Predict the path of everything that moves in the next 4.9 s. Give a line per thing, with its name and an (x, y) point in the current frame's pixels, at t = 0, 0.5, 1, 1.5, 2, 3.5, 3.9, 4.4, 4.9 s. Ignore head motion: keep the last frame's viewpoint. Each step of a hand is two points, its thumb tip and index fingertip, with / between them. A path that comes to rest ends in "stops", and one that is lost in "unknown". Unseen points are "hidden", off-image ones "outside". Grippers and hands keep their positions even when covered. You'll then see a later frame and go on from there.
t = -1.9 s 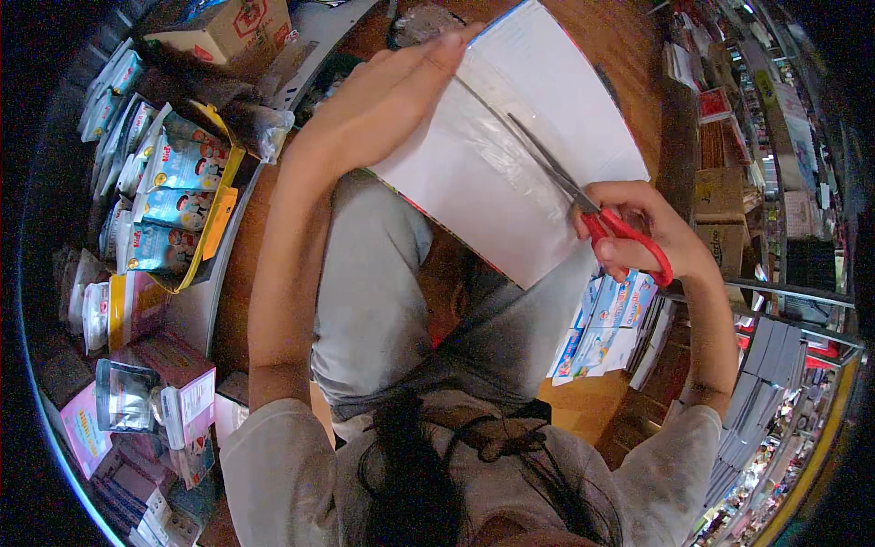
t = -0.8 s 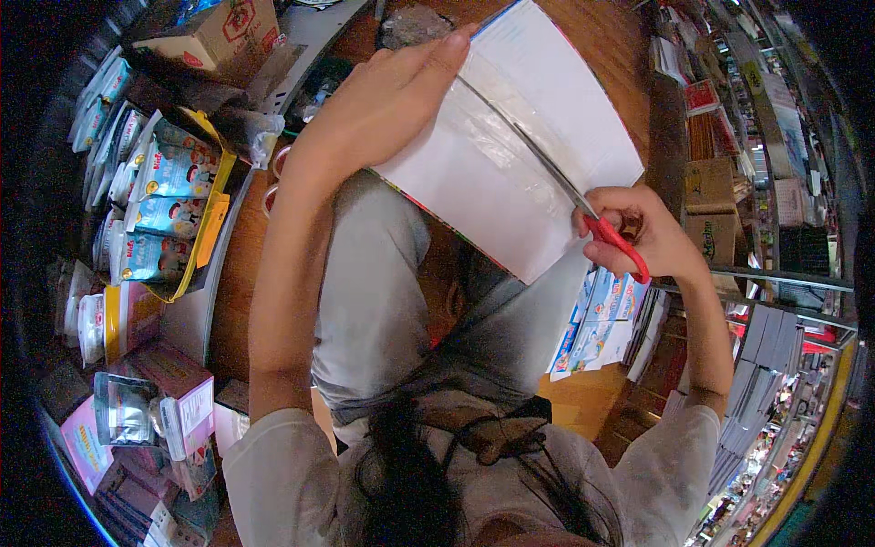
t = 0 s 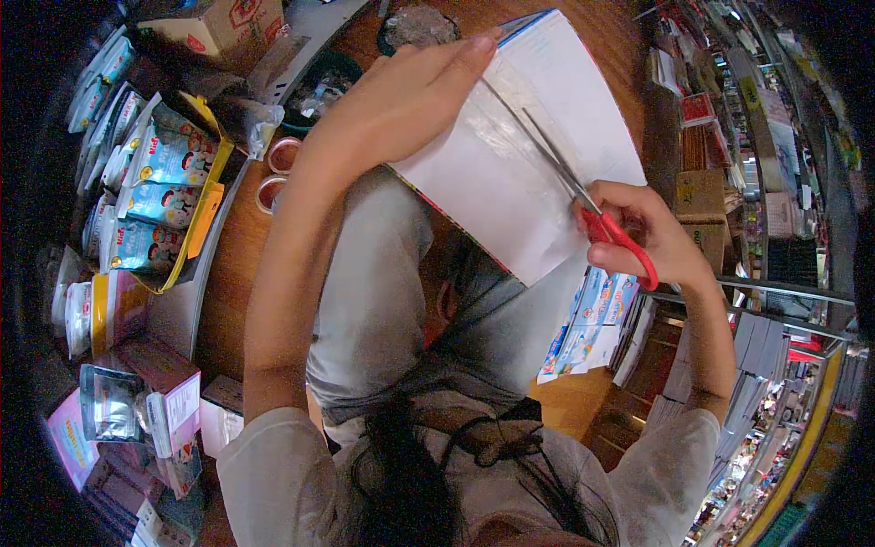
white cardboard box with blue printed sides: (520, 148) (513, 145) (518, 147) (519, 145) (518, 150) (541, 133) (548, 138) (552, 143) (545, 136)
red-handled scissors: (591, 205) (580, 182) (582, 172) (579, 161) (610, 113) (631, 138) (644, 226) (605, 217) (611, 220)
left hand: (486, 45)/(473, 64) (473, 39)/(478, 49) (461, 63)/(496, 33) (461, 68)/(482, 35) (461, 75)/(480, 47) (570, 190)/(572, 164) (576, 149)/(538, 145) (570, 145)/(535, 141) (561, 131)/(531, 132)
right hand: (582, 255)/(595, 234) (575, 222)/(585, 202) (570, 224)/(582, 200) (568, 208)/(583, 200) (604, 98)/(652, 169) (595, 163)/(616, 124) (657, 245)/(680, 204) (629, 220)/(631, 204) (639, 225)/(644, 212)

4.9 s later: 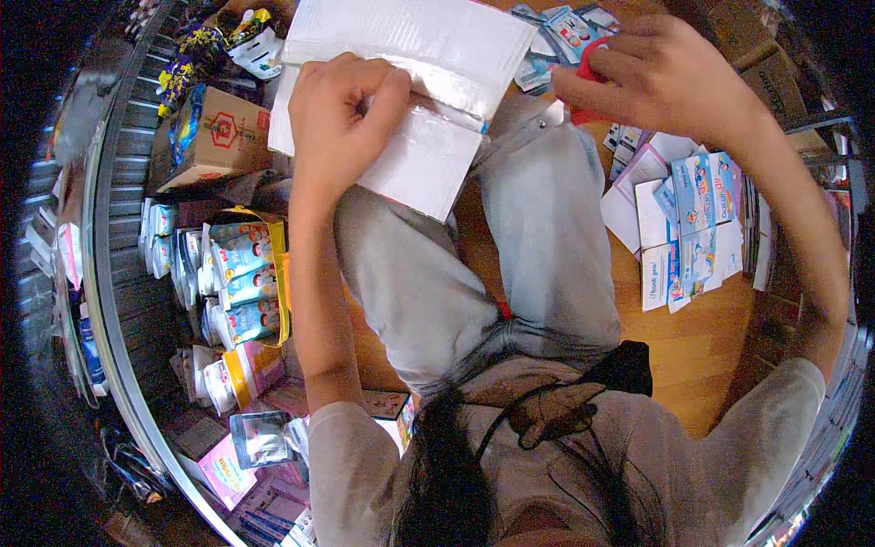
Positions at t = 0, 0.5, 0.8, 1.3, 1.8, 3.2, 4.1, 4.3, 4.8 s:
white cardboard box with blue printed sides: (403, 96) (388, 86) (403, 94) (397, 92) (387, 91) (384, 87) (356, 75) (368, 68) (331, 81)
red-handled scissors: (554, 115) (571, 229) (525, 233) (544, 238) (527, 205) (550, 176) outside outside (470, 89)
left hand: (406, 83)/(395, 102) (366, 75)/(363, 110) (402, 130)/(380, 9) (301, 126)/outside (294, 131)/outside (278, 124)/outside (339, 37)/outside (366, 88)/(372, 58) (345, 19)/(312, 54)
right hand: (602, 98)/(584, 80) (598, 286)/(566, 265) (546, 249)/(518, 289) (613, 271)/(524, 290) (610, 231)/(498, 264) (592, 237)/(546, 231) (405, 5)/outside (411, 12)/outside (524, 110)/(491, 46)

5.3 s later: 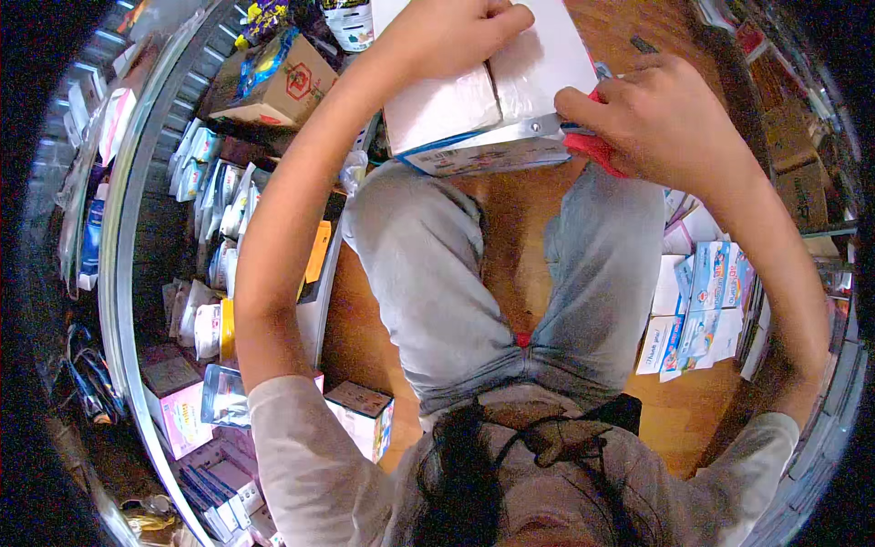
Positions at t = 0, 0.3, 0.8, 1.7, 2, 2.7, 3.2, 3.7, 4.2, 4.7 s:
white cardboard box with blue printed sides: (481, 79) (483, 75) (446, 87) (454, 91) (450, 94) (461, 95) (475, 94) (485, 94) (474, 99) (490, 89)
red-handled scissors: (554, 127) (585, 132) (605, 17) (586, 165) (577, 164) (555, 144) (554, 157) (570, 160) (577, 162) (712, 242)
left hand: (523, 13)/(480, 34) outside/(462, 12) (411, 143)/(398, 172) (387, 70)/outside (381, 72)/outside (384, 79)/outside (390, 73)/outside (398, 71)/outside (374, 77)/outside (366, 51)/outside
right hand: (591, 129)/(585, 106) (626, 143)/(619, 111) (564, 24)/(580, 17) (607, 175)/(541, 216) (604, 187)/(542, 216) (582, 171)/(528, 192) (590, 185)/(529, 211) (606, 205)/(543, 208) (592, 200)/(566, 214) (699, 267)/(681, 243)

